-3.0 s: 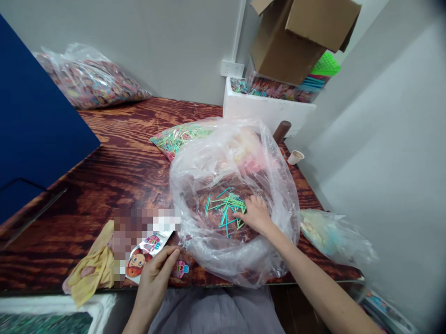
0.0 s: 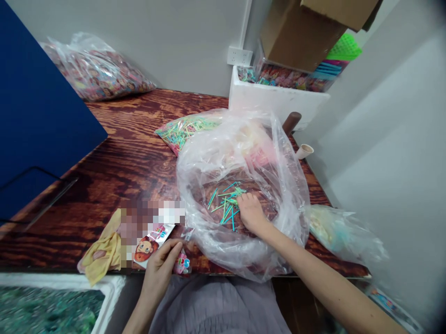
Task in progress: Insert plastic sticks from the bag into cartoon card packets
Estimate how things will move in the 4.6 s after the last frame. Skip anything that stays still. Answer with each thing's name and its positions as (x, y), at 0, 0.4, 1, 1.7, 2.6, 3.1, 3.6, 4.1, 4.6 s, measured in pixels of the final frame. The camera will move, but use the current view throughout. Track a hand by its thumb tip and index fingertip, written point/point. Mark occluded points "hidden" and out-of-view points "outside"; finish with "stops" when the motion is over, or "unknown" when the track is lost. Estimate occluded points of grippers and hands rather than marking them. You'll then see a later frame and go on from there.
cartoon card packet: (183, 262) (181, 262) (181, 264) (173, 256) (180, 248) (180, 250) (181, 249) (184, 249) (205, 245)
bunch of green and blue plastic sticks: (231, 203) (231, 203) (232, 204) (237, 197) (232, 214) (232, 215) (232, 215) (232, 215) (237, 201)
left hand: (183, 245)/(185, 244) (181, 246)/(183, 244) (179, 247)/(183, 246) (170, 242)/(173, 240) (177, 234)/(177, 232) (177, 236)/(178, 234) (179, 236)/(180, 235) (183, 235)/(182, 234) (205, 229)/(210, 235)
right hand: (241, 205)/(238, 205) (238, 199)/(236, 203) (238, 216)/(231, 213) (232, 196)/(234, 199) (230, 215)/(225, 218) (229, 216)/(224, 218) (229, 216)/(224, 218) (229, 216)/(224, 218) (241, 189)/(237, 191)

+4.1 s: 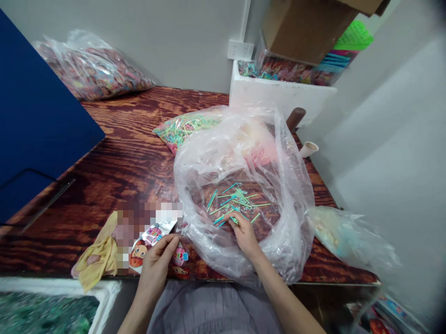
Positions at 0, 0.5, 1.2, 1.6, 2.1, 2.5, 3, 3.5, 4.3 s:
cartoon card packet: (180, 254) (201, 251) (202, 251) (201, 254) (199, 257) (197, 259) (195, 258) (132, 219) (148, 190)
bunch of green and blue plastic sticks: (231, 218) (235, 204) (217, 220) (209, 232) (201, 239) (200, 239) (196, 246) (131, 202) (150, 182)
left hand: (178, 240)/(179, 239) (201, 235)/(207, 241) (200, 238)/(206, 242) (200, 239)/(204, 235) (198, 243)/(201, 237) (194, 246)/(197, 236) (193, 244)/(196, 236) (128, 204)/(123, 197) (145, 186)/(140, 181)
right hand: (228, 219)/(222, 221) (239, 193)/(235, 194) (208, 224)/(205, 214) (213, 222)/(207, 223) (208, 227)/(201, 229) (198, 244)/(195, 232) (197, 243)/(190, 242) (246, 200)/(240, 201) (216, 203)/(212, 202)

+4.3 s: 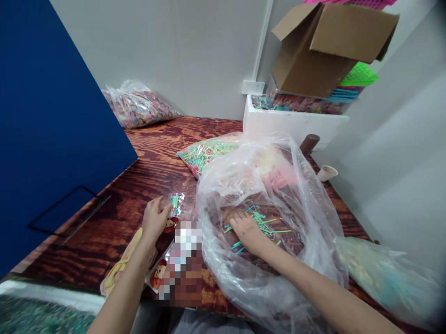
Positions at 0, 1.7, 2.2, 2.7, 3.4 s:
left hand: (171, 205)/(167, 200) (135, 261)/(137, 255) unknown
right hand: (235, 226)/(231, 225) (267, 220)/(262, 219) (284, 234)/(279, 233) (280, 245)/(273, 245) (277, 237)/(270, 238)

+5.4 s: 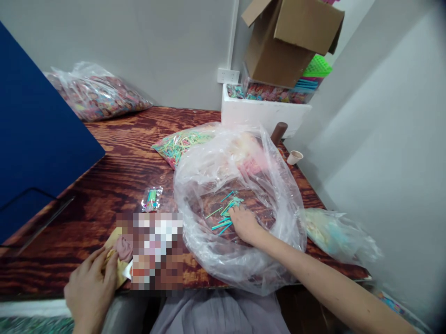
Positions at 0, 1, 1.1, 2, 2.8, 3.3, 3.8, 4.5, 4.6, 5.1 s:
bunch of green and blue plastic sticks: (226, 219) (229, 221) (228, 221) (223, 225) (237, 220) (239, 226) (239, 229) (239, 231) (239, 231) (241, 209)
right hand: (237, 218)/(231, 215) (249, 227)/(245, 227) (250, 229)/(245, 228) (224, 228)/(222, 228) (232, 223)/(233, 223) (236, 227)/(233, 217) (234, 232)/(230, 234) (233, 231)/(228, 235) (233, 231)/(229, 236) (243, 215)/(240, 219)

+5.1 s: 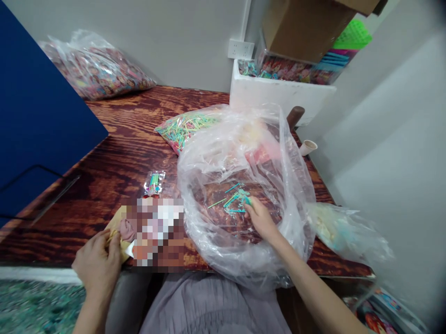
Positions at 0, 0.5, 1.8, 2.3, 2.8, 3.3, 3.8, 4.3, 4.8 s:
cartoon card packet: (153, 233) (153, 233) (143, 238) (177, 245) (195, 256) (197, 245) (193, 257) (168, 255) (130, 216)
bunch of green and blue plastic sticks: (244, 199) (235, 200) (247, 210) (240, 209) (218, 201) (204, 222) (186, 234) (170, 246) (129, 204)
yellow cloth: (115, 234) (73, 263) stops
left hand: (116, 234)/(113, 235) (165, 223)/(156, 216) (135, 218)/(140, 220) (183, 224)/(190, 223) (201, 231)/(210, 230) (198, 230)/(203, 223) (193, 243)/(199, 234) (166, 229)/(172, 228) (129, 188)/(131, 191)
right hand: (246, 206)/(242, 209) (240, 209)/(236, 211) (241, 209)/(242, 208) (237, 205)/(236, 204) (216, 193)/(215, 196) (209, 216)/(206, 204) (193, 236)/(185, 235) (214, 215)/(206, 208) (234, 202)/(229, 200)

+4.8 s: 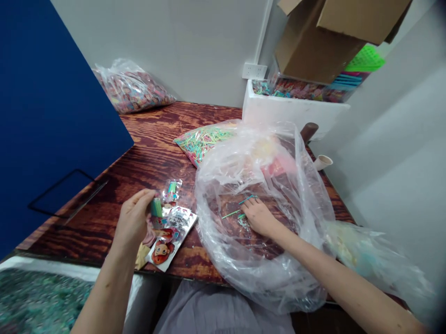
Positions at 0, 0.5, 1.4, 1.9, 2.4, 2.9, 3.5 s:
cartoon card packet: (157, 219) (159, 194) (172, 195) stops
bunch of green and blue plastic sticks: (157, 208) (157, 182) (175, 185) stops
few green and blue plastic sticks: (239, 208) (241, 205) (250, 196) (251, 212) (224, 259) (259, 235) (303, 206)
left hand: (159, 194)/(159, 196) (158, 172)/(158, 173) (176, 176)/(175, 170) (206, 261)/(214, 257) (204, 252)/(205, 244) (205, 258)/(197, 245) (227, 244)/(229, 242)
right hand: (249, 214)/(243, 211) (241, 212)/(234, 213) (251, 201)/(253, 203) (244, 221)/(248, 228) (230, 260)/(225, 256) (252, 203)/(247, 202) (299, 205)/(298, 209)

